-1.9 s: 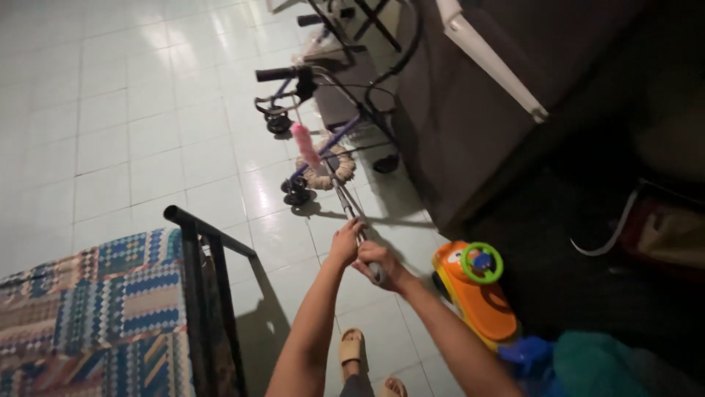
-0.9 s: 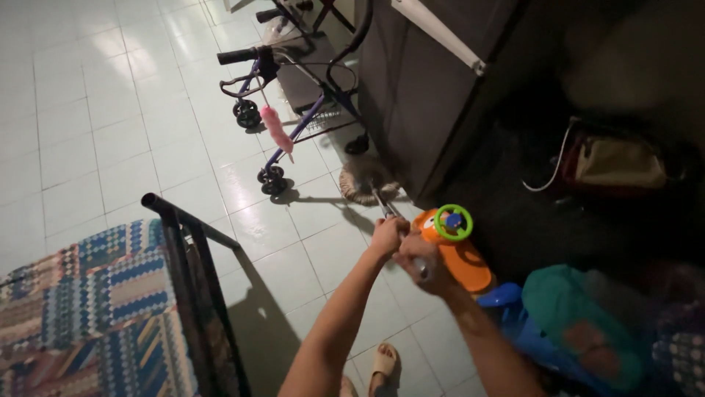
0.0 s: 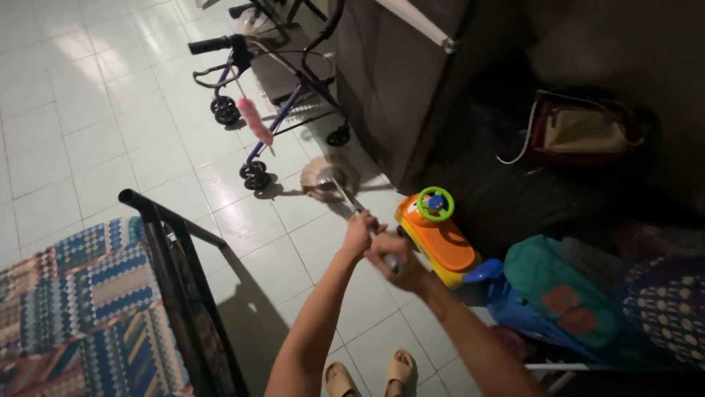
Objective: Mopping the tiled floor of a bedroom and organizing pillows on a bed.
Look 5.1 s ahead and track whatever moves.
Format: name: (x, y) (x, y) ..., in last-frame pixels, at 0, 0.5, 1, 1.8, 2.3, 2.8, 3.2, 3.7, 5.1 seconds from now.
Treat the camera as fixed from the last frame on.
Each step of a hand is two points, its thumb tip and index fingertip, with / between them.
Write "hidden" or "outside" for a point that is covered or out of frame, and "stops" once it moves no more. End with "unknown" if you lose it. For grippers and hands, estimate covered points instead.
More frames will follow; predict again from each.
spin mop with metal handle: (349, 202) (387, 207) (363, 219) (273, 204) (265, 145) (289, 123) (282, 129) (273, 153) (297, 192)
left hand: (380, 228)/(376, 229) (412, 232)/(410, 229) (403, 245)/(406, 238) (324, 223)/(323, 223) (315, 169)/(308, 177) (314, 162)/(308, 142) (315, 163)/(310, 155) (329, 169)/(325, 163) (346, 178)/(339, 181)
right hand: (367, 257)/(378, 260) (399, 250)/(409, 256) (402, 267)/(419, 270) (290, 257)/(306, 252) (280, 180)/(289, 183) (304, 165)/(313, 161) (301, 178)/(310, 172) (294, 154)/(307, 157) (346, 166)/(347, 163)

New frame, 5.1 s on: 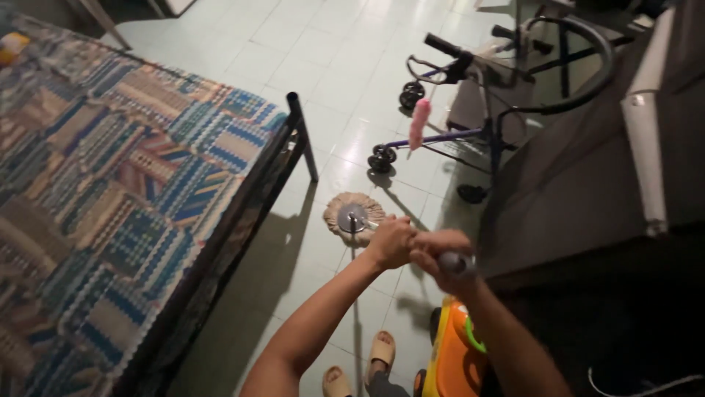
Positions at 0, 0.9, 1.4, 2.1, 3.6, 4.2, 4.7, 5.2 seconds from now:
spin mop with metal handle: (366, 223) (258, 289) (273, 253) (285, 228) (209, 351) outside (190, 385) outside
left hand: (419, 249)/(412, 244) (334, 288)/(324, 297) (312, 277)/(313, 275) (321, 245)/(317, 249) (282, 303)/(275, 315) (214, 389)/(210, 395) (242, 309)/(241, 309) outside
right hand: (411, 253)/(416, 251) (298, 352)/(323, 352) (303, 325)/(318, 324) (303, 279)/(314, 284) (263, 350)/(248, 348) outside (188, 385)/(191, 390) outside

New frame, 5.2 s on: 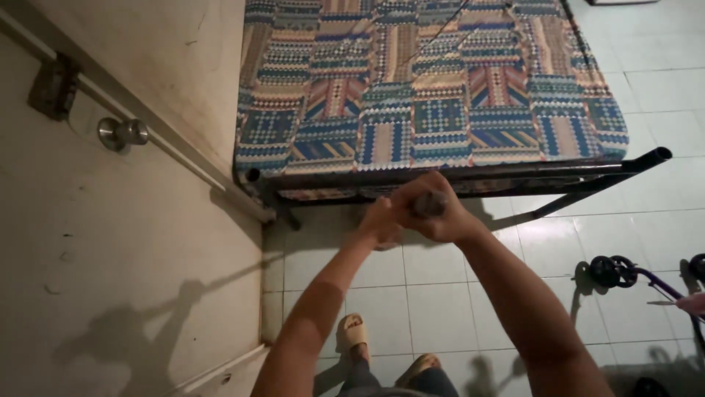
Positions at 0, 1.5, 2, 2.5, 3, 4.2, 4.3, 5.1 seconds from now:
spin mop with metal handle: (388, 229) (403, 249) (335, 266) (456, 255) (448, 278) (459, 260) (481, 256) (365, 273)
left hand: (415, 221)/(416, 208) (446, 233)/(439, 241) (378, 252)/(368, 254) (505, 235)/(497, 234) (465, 249)/(457, 237) (504, 244)/(499, 247) (530, 249)/(531, 245) (408, 259)/(400, 262)
right hand: (397, 217)/(402, 209) (464, 243)/(466, 240) (411, 253)/(409, 261) (555, 216)/(565, 230) (466, 263)/(473, 263) (538, 246)/(547, 258) (538, 249)/(549, 258) (463, 283)/(458, 275)

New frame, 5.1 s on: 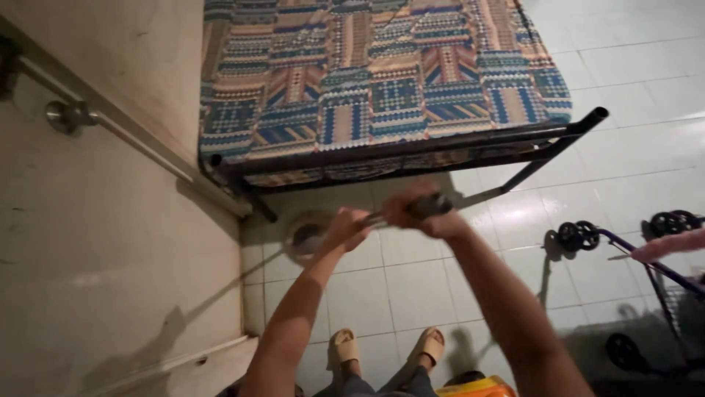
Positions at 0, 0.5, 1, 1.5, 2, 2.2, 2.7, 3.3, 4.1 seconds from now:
spin mop with metal handle: (323, 235) (367, 221) (507, 188) (422, 198) (316, 214) (344, 219) (497, 226) (547, 225) (558, 196)
left hand: (371, 224)/(365, 228) (411, 220)/(407, 218) (533, 196)/(527, 202) (461, 216)/(450, 216) (356, 227)/(357, 223) (381, 230)/(380, 226) (531, 247)/(522, 247) (582, 254)/(576, 264) (520, 238)/(527, 236)
right hand: (402, 224)/(401, 220) (458, 216)/(460, 221) (564, 205)/(568, 208) (482, 223)/(479, 216) (368, 240)/(380, 242) (408, 240)/(414, 246) (569, 263)/(573, 271) (622, 228)/(626, 246) (519, 212)/(515, 221)

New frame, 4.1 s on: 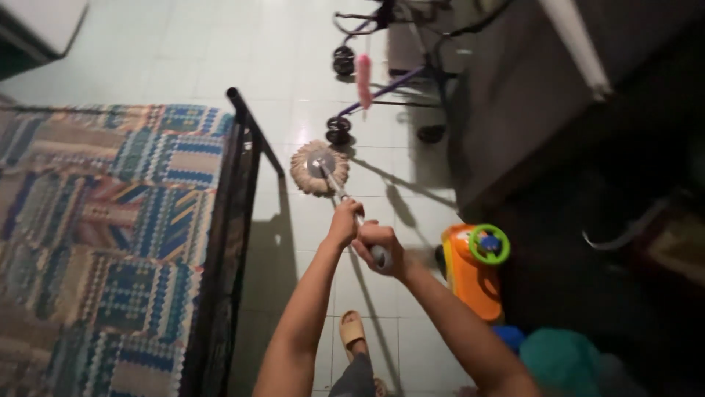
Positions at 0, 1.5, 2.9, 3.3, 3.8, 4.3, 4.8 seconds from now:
spin mop with metal handle: (336, 186) (424, 214) (565, 146) (636, 153) (648, 180) (621, 195) (635, 179)
orange ride-on toy car: (476, 281) (476, 281) (476, 281) (476, 281) (476, 281) (533, 209) (566, 219)
left hand: (362, 220)/(361, 213) (435, 262)/(446, 256) (593, 181)/(590, 178) (636, 158)/(628, 154) (638, 175)/(643, 171) (614, 189)/(610, 184) (619, 179)/(615, 177)
right hand: (356, 239)/(366, 246) (417, 246)/(419, 256) outside (704, 200)/(704, 199) (567, 248)/(577, 262) (560, 230)/(571, 235) (599, 241)/(604, 254)

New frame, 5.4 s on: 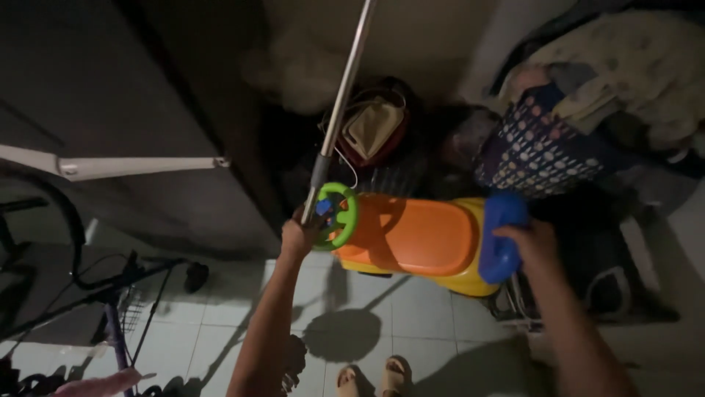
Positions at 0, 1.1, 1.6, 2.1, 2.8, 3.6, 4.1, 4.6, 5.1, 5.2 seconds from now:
spin mop with metal handle: (317, 185) (299, 70) (326, 26) (367, 11) (369, 52) (479, 127) (564, 225) (529, 298) (577, 298) (582, 301)
orange ride-on toy car: (413, 240) (407, 121) (408, 79) (407, 73) (419, 63) (481, 0) stops
left hand: (324, 216)/(308, 202) (320, 92)/(314, 102) (338, 41)/(332, 52) (372, 21)/(359, 17) (380, 71)/(374, 70) (471, 168)/(457, 174) (547, 251)/(554, 236) (568, 344)/(573, 339) (602, 354)/(604, 346) (623, 351)/(627, 346)
right hand: (496, 230)/(502, 218) (528, 84)/(540, 88) (502, 44)/(511, 47) (450, 97)/(454, 80) (427, 93)/(432, 70) (499, 71)/(494, 60) (609, 185)/(623, 182) (595, 338)/(613, 343) (616, 330)/(618, 348) (632, 318)/(633, 337)

